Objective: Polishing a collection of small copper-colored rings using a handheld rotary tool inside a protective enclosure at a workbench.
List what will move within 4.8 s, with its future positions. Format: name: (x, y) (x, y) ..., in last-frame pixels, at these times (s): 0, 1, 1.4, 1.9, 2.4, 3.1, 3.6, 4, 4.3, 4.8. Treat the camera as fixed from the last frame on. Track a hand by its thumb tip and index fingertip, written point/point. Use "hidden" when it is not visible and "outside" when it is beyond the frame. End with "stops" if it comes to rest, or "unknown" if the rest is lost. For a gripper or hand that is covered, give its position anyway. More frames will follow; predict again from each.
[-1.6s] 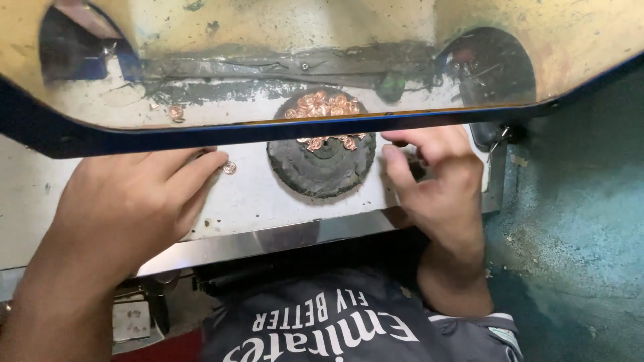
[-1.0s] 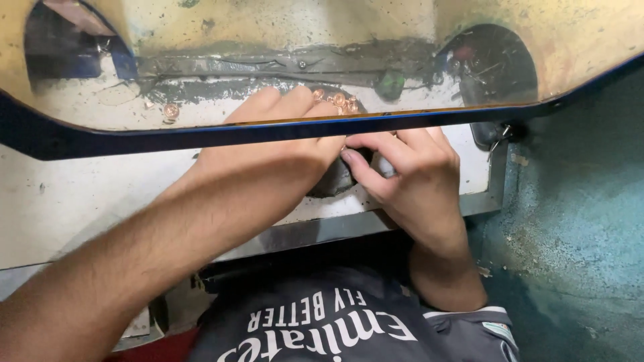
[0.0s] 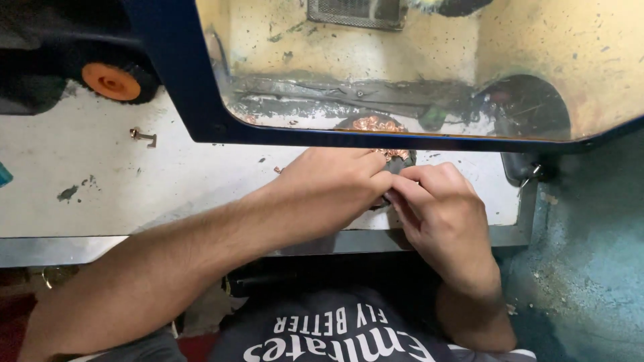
small copper ring piece: hidden (395, 176) (400, 181) hidden hidden (426, 171) stops
small copper ring piece: hidden hidden hidden hidden hidden hidden (398, 160) (418, 166) (417, 172) (399, 177)
left hand: (366, 186)/(368, 194) (374, 171)/(378, 188) (390, 178)/(377, 199) (383, 178)/(371, 191) (382, 196)/(370, 192) (366, 152)/(360, 152) (364, 166)/(394, 145) (387, 174)/(409, 153) (388, 168)/(427, 155) (395, 178)/(401, 175)
right hand: (390, 191)/(393, 181) (397, 181)/(396, 180) (401, 181)/(399, 178) (401, 183)/(399, 186) (400, 188)/(396, 192) (396, 169)/(409, 157) (406, 166)/(408, 158) (421, 167)/(423, 161) (398, 176)/(426, 163) (400, 184)/(409, 175)

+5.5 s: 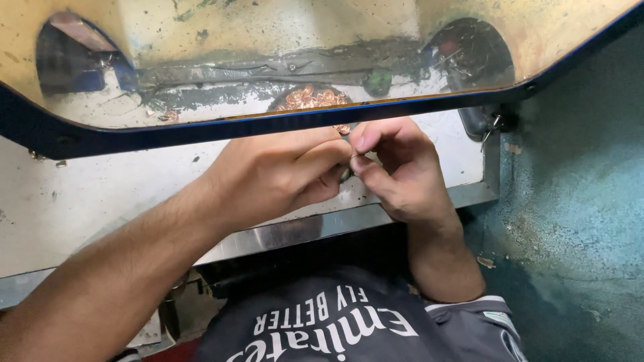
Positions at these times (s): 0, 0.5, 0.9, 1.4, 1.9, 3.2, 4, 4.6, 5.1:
left hand: (335, 163)/(347, 162) (319, 150)/(306, 165) (200, 118)/(204, 123) (129, 112)/(150, 135) (132, 92)/(138, 89) (344, 140)/(339, 133) (348, 140)/(349, 125) (353, 111)/(313, 148) (337, 141)/(323, 157)
right hand: (354, 158)/(365, 147) (396, 138)/(397, 131) (284, 126)/(279, 117) (210, 111)/(211, 118) (362, 107)/(348, 96) (349, 128)/(376, 100) (353, 127)/(352, 121) (357, 124)/(384, 130) (356, 132)/(368, 112)

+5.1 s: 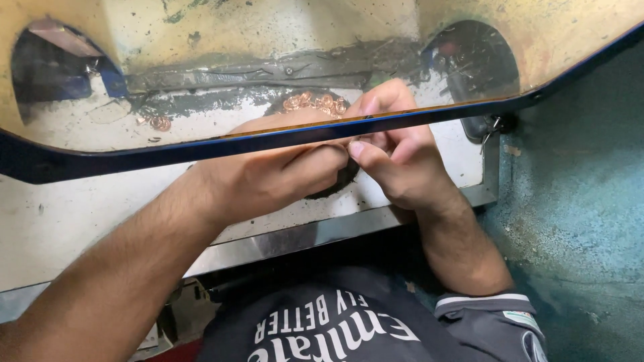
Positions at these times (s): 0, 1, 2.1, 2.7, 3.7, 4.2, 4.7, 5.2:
small copper ring piece: (351, 140) (381, 142) hidden hidden hidden hidden hidden hidden
small copper ring piece: hidden hidden hidden hidden hidden (339, 146) (343, 141) (359, 141)
left hand: (337, 153)/(323, 170) (327, 111)/(344, 119) (339, 139)/(361, 129) (333, 139)/(327, 141) (207, 98)/(157, 120) (315, 169)/(301, 132) (306, 136)/(321, 146) (328, 169)/(339, 169)
right hand: (356, 141)/(368, 120) (388, 140)/(385, 133) (366, 141)/(368, 143) (365, 128)/(366, 125) (358, 126)/(360, 117) (353, 145)/(354, 144) (353, 144)/(358, 147) (346, 159)/(353, 137)

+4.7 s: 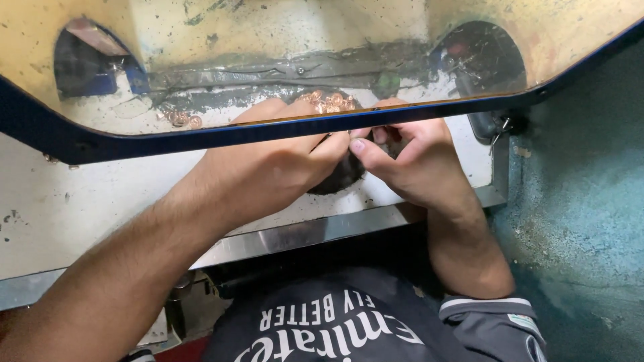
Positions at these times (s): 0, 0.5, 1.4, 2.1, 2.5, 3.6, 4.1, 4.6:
small copper ring piece: (350, 136) (366, 137) (389, 138) hidden hidden hidden hidden hidden
small copper ring piece: hidden hidden hidden (359, 133) (362, 133) (356, 139) (353, 143) (350, 147)
left hand: (314, 129)/(328, 139) (335, 162)/(345, 162) (338, 145)/(320, 115) (321, 110)/(322, 111) (354, 139)/(338, 161) (345, 132)/(333, 134) (352, 157)/(360, 130) (347, 152)/(365, 132)
right hand: (360, 140)/(365, 142) (352, 152)/(360, 131) (394, 135)/(402, 125) (367, 130)/(378, 119) (355, 139)/(357, 112) (360, 144)/(348, 143) (371, 135)/(366, 141) (364, 146)/(371, 148)

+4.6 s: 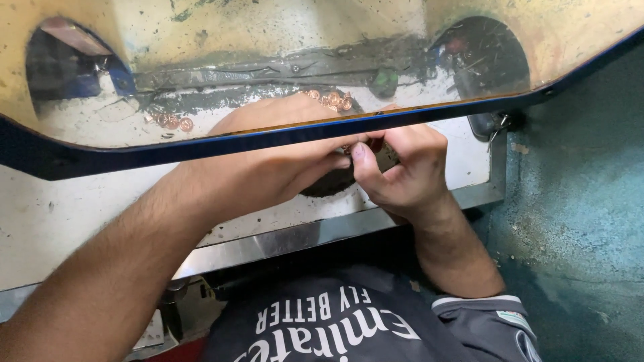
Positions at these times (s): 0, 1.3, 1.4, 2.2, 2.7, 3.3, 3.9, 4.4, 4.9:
small copper ring piece: (347, 149) hidden hidden (386, 136) hidden hidden hidden hidden hidden
small copper ring piece: hidden hidden hidden (359, 136) (359, 140) (360, 144) (374, 141) (385, 139) hidden
left hand: (344, 155)/(363, 135) (338, 161)/(311, 177) (343, 164)/(312, 182) (308, 132)/(348, 118) (352, 150)/(386, 126) (343, 143)/(378, 126) (344, 166)/(333, 153) (319, 137)/(342, 140) (324, 117)/(347, 111)
right hand: (361, 147)/(368, 148) (354, 154)/(350, 152) (352, 156)/(350, 156) (387, 138)/(400, 132) (367, 147)/(385, 150) (358, 148)/(369, 139) (356, 167)/(370, 156) (400, 145)/(392, 141) (359, 115)/(352, 118)

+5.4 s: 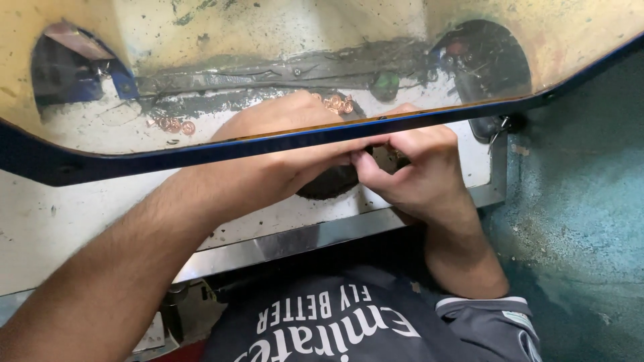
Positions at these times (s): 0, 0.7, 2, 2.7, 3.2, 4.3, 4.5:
left hand: (351, 149)/(376, 136) (343, 146)/(353, 144) (165, 127)/(166, 146) (199, 127)/(215, 108) (311, 120)/(304, 123) (333, 143)/(373, 138) (324, 148)/(309, 176)
right hand: (360, 146)/(360, 144) (355, 155)/(353, 142) (267, 127)/(264, 136) (363, 111)/(361, 115) (361, 118)/(366, 126) (353, 147)/(355, 147) (386, 133)/(377, 137)

